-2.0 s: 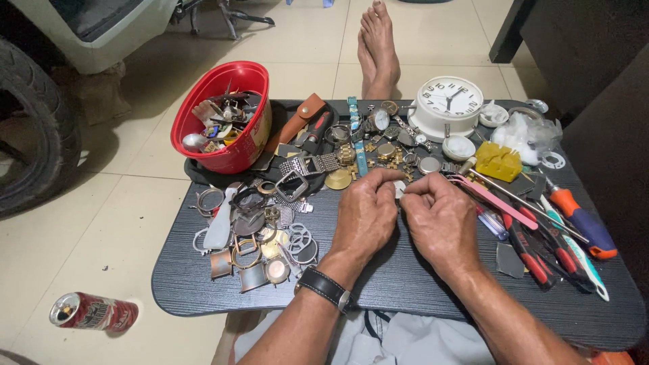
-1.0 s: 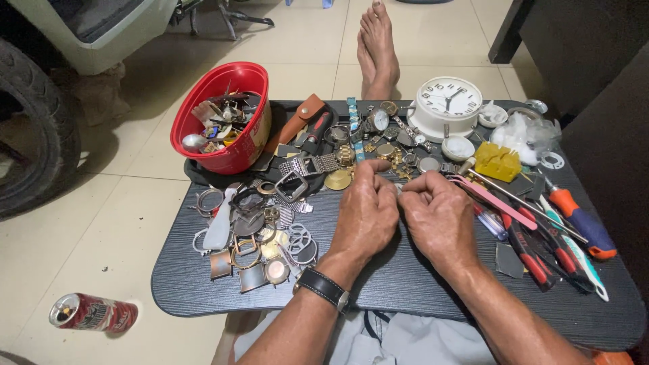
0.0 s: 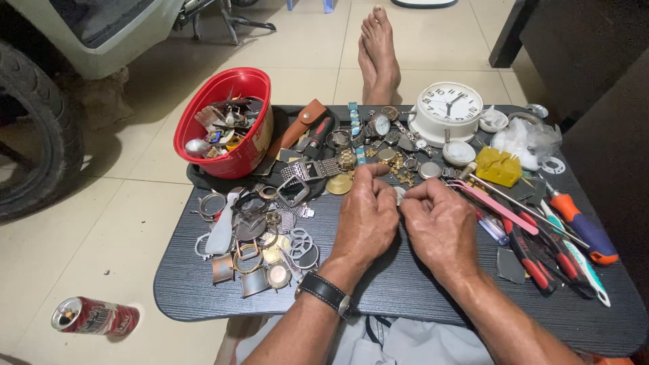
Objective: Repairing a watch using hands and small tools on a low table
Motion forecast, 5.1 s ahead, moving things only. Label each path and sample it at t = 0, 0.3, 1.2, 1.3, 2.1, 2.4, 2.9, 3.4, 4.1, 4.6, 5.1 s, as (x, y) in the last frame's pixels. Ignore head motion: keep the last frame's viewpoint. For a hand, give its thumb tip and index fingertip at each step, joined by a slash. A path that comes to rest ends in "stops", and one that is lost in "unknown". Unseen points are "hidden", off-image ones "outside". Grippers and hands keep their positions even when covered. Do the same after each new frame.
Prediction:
left hand: (382, 193)/(385, 169) (381, 193)/(383, 170) (381, 191)/(383, 168) (381, 191)/(384, 168) (382, 189)/(381, 167) (396, 195)/(392, 178) (383, 188)/(395, 179) (381, 188)/(391, 180) stops
right hand: (410, 207)/(405, 200) (410, 207)/(401, 201) (408, 205)/(400, 200) (409, 201)/(401, 195) (411, 188)/(410, 185) (409, 188)/(405, 185) (410, 209)/(402, 201) (413, 209)/(403, 200) (409, 206)/(402, 199) (411, 207)/(402, 201) (414, 203)/(406, 196)

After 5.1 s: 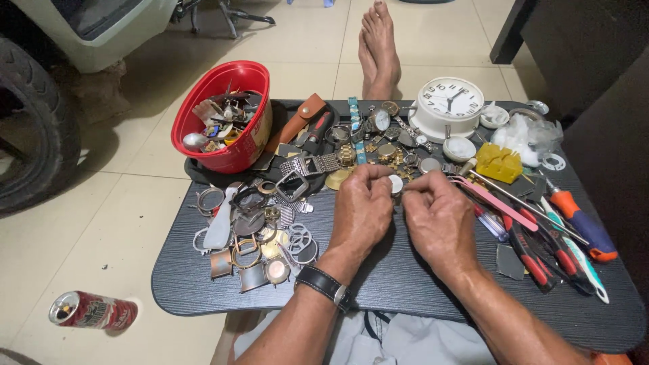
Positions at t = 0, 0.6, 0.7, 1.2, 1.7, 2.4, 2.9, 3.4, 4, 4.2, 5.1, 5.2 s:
left hand: (381, 181)/(390, 173) (383, 182)/(391, 175) (381, 182)/(391, 175) (380, 181)/(389, 174) (383, 183)/(391, 176) (384, 184)/(396, 176) (383, 184)/(396, 178) (385, 184)/(398, 178) (405, 192)/(398, 173) (386, 183)/(391, 170) stops
right hand: (415, 198)/(406, 191) (407, 201)/(397, 196) (411, 199)/(401, 193) (410, 201)/(402, 194) (414, 200)/(406, 193) (416, 198)/(407, 188) (410, 200)/(402, 194) (410, 204)/(402, 196) (414, 183)/(408, 181) (415, 190)/(415, 186) (411, 202)/(407, 194) (413, 198)/(409, 191)

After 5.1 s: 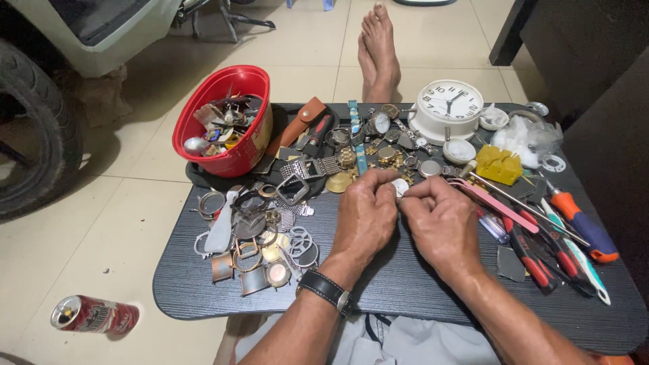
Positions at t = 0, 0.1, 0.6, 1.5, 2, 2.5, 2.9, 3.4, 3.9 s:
left hand: (386, 189)/(400, 177) (386, 190)/(400, 178) (383, 188)/(398, 175) (381, 187)/(396, 174) (381, 187)/(396, 174) (378, 186)/(393, 174) (380, 185)/(397, 173) (381, 188)/(387, 172) (395, 184)/(394, 174)
right hand: (411, 204)/(407, 196) (413, 200)/(409, 193) (410, 205)/(404, 197) (412, 199)/(409, 192) (406, 203)/(401, 196) (407, 206)/(403, 198) (413, 197)/(410, 190) (408, 204)/(405, 197) (416, 184)/(411, 180)

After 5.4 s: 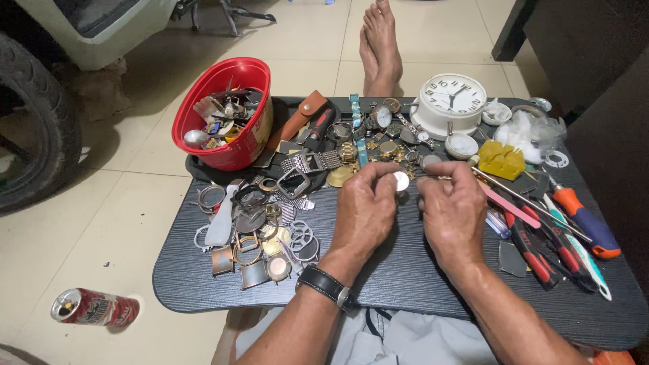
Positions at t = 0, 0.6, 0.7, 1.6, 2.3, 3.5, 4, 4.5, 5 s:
small round silver watch case back: (401, 181) (397, 189) (395, 196) (347, 199) stops
round silver watch case: (307, 247) (307, 247) (307, 247) (307, 247) (307, 247) hidden hidden (330, 184) (395, 185)
left hand: (385, 181)/(401, 172) (403, 197)/(403, 187) (387, 193)/(392, 190) (268, 214)/(271, 204) (307, 234)/(303, 216) (314, 219)/(314, 214) (320, 225)/(317, 231) (318, 175)/(325, 179) (382, 171)/(387, 179)
right hand: (425, 184)/(425, 171) (407, 188)/(403, 191) (406, 189)/(403, 189) (404, 193)/(399, 190) (402, 194)/(397, 191) (402, 193)/(398, 190) (402, 193)/(398, 190) (412, 195)/(411, 177) (408, 191)/(403, 182)

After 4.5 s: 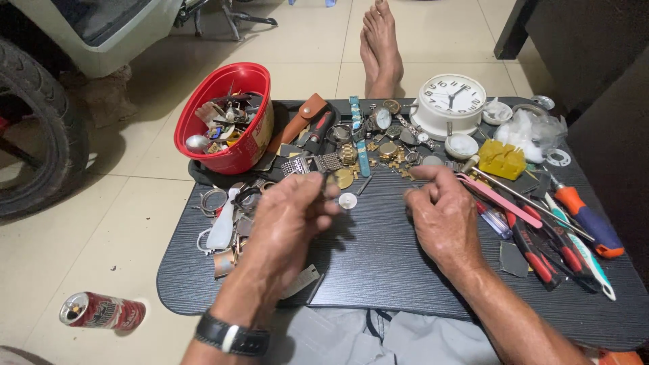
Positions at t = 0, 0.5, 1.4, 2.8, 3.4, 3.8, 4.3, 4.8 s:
round silver watch case: (330, 186) (395, 186) (396, 187) (397, 195) stops
left hand: (318, 177)/(325, 180) (382, 172)/(387, 180) (383, 166)/(399, 174) (377, 165)/(397, 187) stops
right hand: (413, 195)/(412, 177) (408, 192)/(404, 183) (419, 193)/(415, 181) (414, 202)/(405, 192) stops

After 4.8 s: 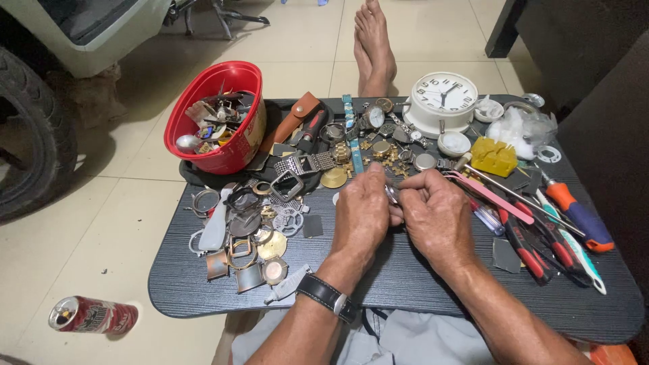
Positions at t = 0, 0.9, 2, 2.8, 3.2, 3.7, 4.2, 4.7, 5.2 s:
round silver watch case: (391, 194) (391, 194) (385, 169) (388, 171) stops
small piece of gray sandpaper: (398, 190) (396, 187) (401, 182) (402, 179) stops
left hand: (373, 165)/(391, 186) (374, 165)/(386, 167) (392, 183)/(384, 161) (400, 184)/(388, 163) (399, 183)/(391, 165) stops

